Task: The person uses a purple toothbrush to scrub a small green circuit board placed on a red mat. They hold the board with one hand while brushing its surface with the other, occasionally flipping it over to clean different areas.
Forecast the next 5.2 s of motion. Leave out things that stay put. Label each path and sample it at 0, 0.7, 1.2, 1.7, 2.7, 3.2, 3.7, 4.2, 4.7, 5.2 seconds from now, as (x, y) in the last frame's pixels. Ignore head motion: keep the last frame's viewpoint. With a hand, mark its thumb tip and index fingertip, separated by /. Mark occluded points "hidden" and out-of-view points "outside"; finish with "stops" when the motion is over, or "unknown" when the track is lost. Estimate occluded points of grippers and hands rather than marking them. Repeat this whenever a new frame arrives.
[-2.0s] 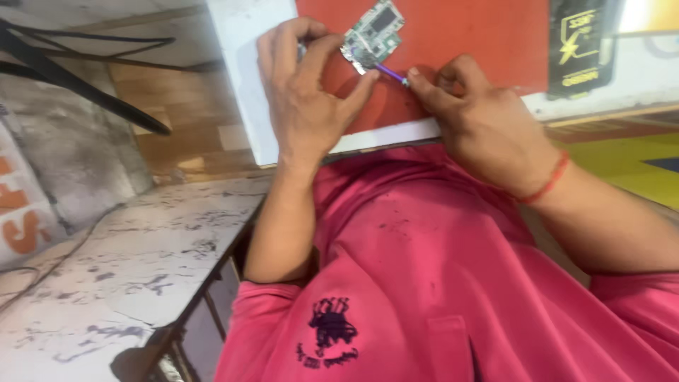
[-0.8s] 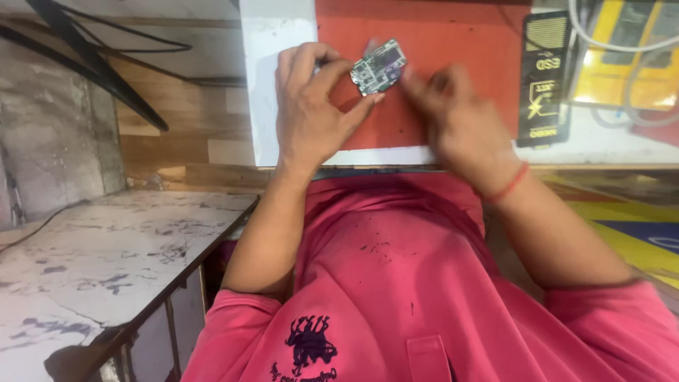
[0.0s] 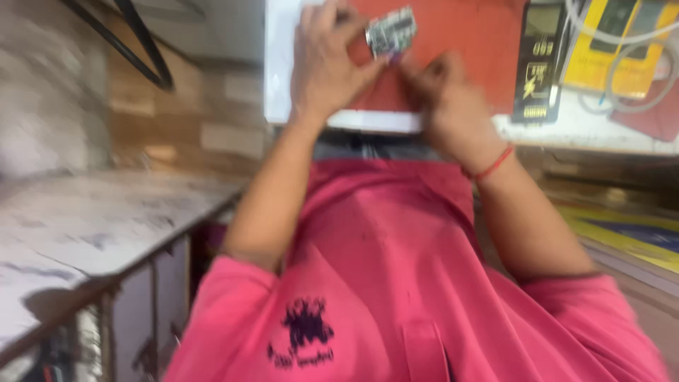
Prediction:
purple toothbrush: (395, 57) (392, 58) (384, 58) (382, 27) (400, 52) (399, 61) (394, 50) (394, 44) (411, 25) (397, 46)
small green circuit board: (390, 32) (377, 29) (381, 14) (386, 10) (401, 9) (397, 7) (385, 15) (384, 6) stops
left hand: (385, 62)/(368, 29) (373, 55)/(356, 19) (369, 59)/(353, 18) (375, 58)/outside (382, 54)/(369, 14) (383, 57)/(367, 14) (378, 57)/(358, 19) (375, 49)/(355, 15) stops
right hand: (422, 92)/(406, 60) (434, 85)/(408, 58) (442, 83)/(409, 50) (424, 71)/(394, 34) (448, 82)/(419, 45) (443, 94)/(415, 56) (432, 82)/(402, 42) (440, 81)/(408, 44) (431, 60)/(413, 15) (443, 83)/(412, 47)

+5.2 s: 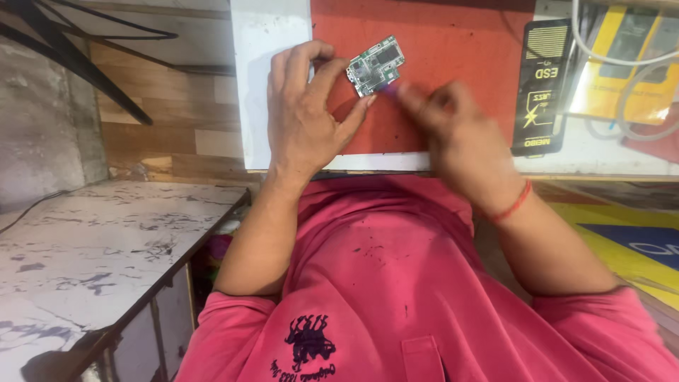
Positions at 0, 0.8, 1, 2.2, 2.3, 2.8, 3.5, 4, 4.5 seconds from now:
purple toothbrush: (390, 90) (387, 57) (399, 103) hidden hidden hidden hidden (426, 69) (382, 94)
small green circuit board: (375, 66) (370, 73) (367, 84) (358, 68) (358, 68) (358, 68) (358, 68) (379, 44) (376, 49)
left hand: (367, 96)/(346, 63) (368, 105)/(349, 71) (367, 104)/(345, 65) (496, 226)/(484, 177) (435, 197)/(425, 145) (163, 27)/outside (547, 228)/(559, 160) (384, 93)/(356, 38) (368, 90)/(348, 37)
right hand: (439, 127)/(406, 93) (419, 105)/(396, 69) (426, 131)/(400, 97) (500, 117)/(500, 91) (495, 107)/(494, 81) (486, 75)/(482, 54) (523, 129)/(516, 113) (441, 107)/(438, 69) (442, 125)/(409, 76)

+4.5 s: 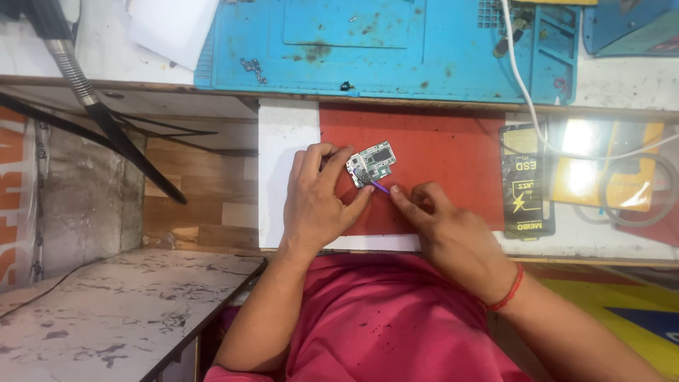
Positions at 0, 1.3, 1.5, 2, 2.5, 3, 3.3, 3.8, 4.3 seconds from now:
purple toothbrush: (382, 189) (392, 169) (389, 156) (391, 176) (382, 185) (380, 185) (396, 185) (397, 177) (409, 163)
right hand: (438, 216)/(405, 174) (431, 203)/(400, 170) (429, 198)/(398, 165) (431, 208)/(398, 173) (433, 205)/(398, 173) (433, 213)/(400, 177) (424, 210)/(396, 173) (435, 214)/(409, 180) (439, 205)/(412, 170)

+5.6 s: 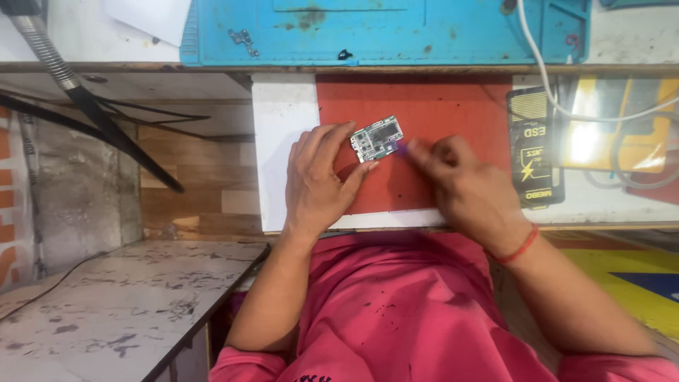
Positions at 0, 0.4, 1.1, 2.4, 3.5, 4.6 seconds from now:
purple toothbrush: (401, 147) (413, 164) (393, 136) (346, 133) (364, 163) (364, 161)
small green circuit board: (377, 139) (375, 138) (365, 133) (367, 136) (366, 149) (373, 140)
left hand: (372, 166)/(351, 126) (369, 166)/(349, 128) (357, 151)/(342, 132) (331, 186)/(341, 145) (344, 211)/(350, 171) (349, 202)/(350, 166)
right hand: (438, 180)/(410, 147) (453, 199)/(422, 163) (423, 162)/(404, 135) (389, 152)/(383, 116) (391, 153)/(387, 128) (404, 150)/(400, 124)

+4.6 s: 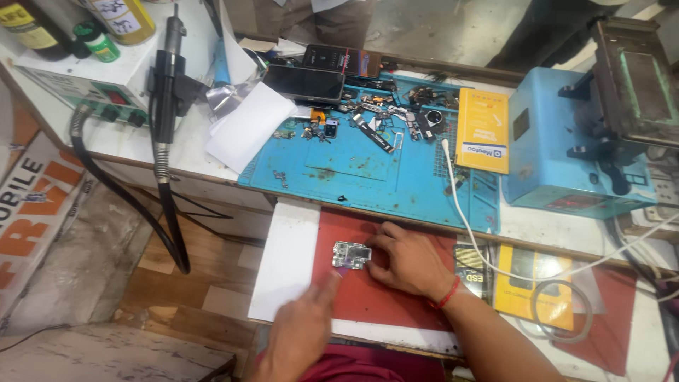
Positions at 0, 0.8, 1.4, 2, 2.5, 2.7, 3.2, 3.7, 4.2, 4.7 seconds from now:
purple toothbrush: (342, 271) (332, 265) (332, 264) (345, 272) (341, 276) (328, 264) (329, 261) (331, 259) (326, 266) (329, 272)
left hand: (324, 300)/(331, 273) (321, 298)/(329, 273) (321, 297)/(328, 270) (317, 303)/(331, 276) (316, 309)/(328, 276) (315, 299)/(323, 272) (313, 303)/(325, 273) (316, 295)/(327, 266) (311, 302)/(319, 274) (304, 308)/(317, 274)
right hand: (371, 266)/(371, 248) (370, 271)/(369, 249) (368, 268)/(367, 248) (367, 262)/(365, 242) (362, 264)/(360, 246) (363, 266)/(360, 248) (362, 264)/(360, 246) (362, 264)/(359, 246) (360, 264)/(359, 247) (353, 272)/(354, 244)

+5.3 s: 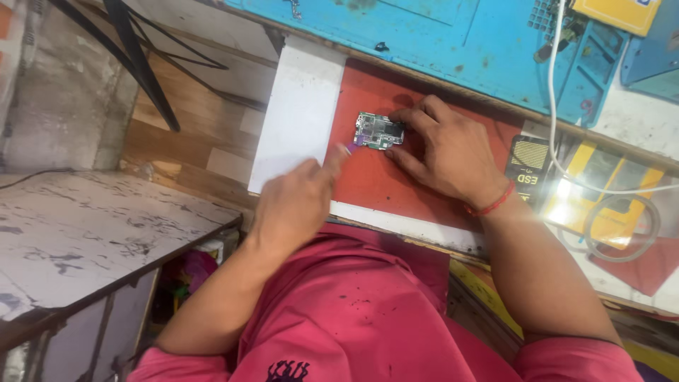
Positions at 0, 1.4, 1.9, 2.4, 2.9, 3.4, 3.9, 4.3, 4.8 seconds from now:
purple toothbrush: (354, 143) (361, 156) (366, 164) (362, 160) (353, 155) (359, 152) (355, 157) (353, 156) (360, 156)

